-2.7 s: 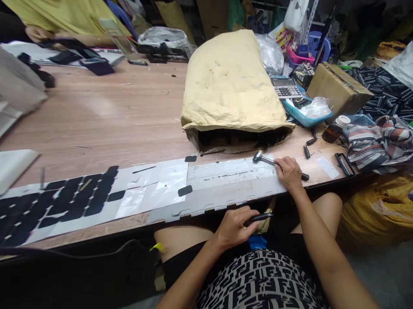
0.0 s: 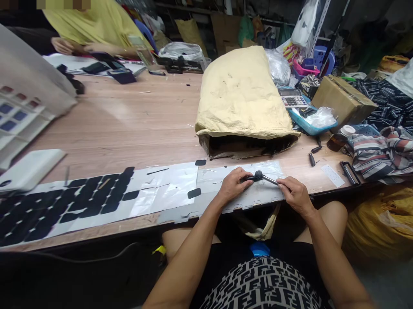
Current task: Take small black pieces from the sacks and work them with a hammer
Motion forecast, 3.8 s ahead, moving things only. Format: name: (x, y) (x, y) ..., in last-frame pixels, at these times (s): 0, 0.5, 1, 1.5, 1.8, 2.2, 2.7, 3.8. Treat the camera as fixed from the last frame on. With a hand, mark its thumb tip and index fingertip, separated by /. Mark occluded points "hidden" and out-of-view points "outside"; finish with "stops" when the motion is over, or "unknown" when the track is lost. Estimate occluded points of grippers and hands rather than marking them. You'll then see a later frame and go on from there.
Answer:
small metal hammer with black grip: (277, 183) (274, 182) (278, 171) (278, 171) (277, 172) (278, 172) (278, 172) (280, 182)
left hand: (251, 181)/(253, 176) (252, 180)/(253, 179) (253, 185)/(255, 181) (255, 219)/(260, 215) (260, 194)/(260, 190) (252, 144)/(249, 144) (251, 176)/(251, 172) (254, 181)/(255, 177)
right hand: (281, 184)/(275, 181) (276, 182)/(270, 180) (279, 171)/(276, 168) (279, 172)/(276, 168) (278, 172)/(276, 169) (278, 172)/(276, 170) (278, 172)/(277, 170) (284, 182)/(278, 181)

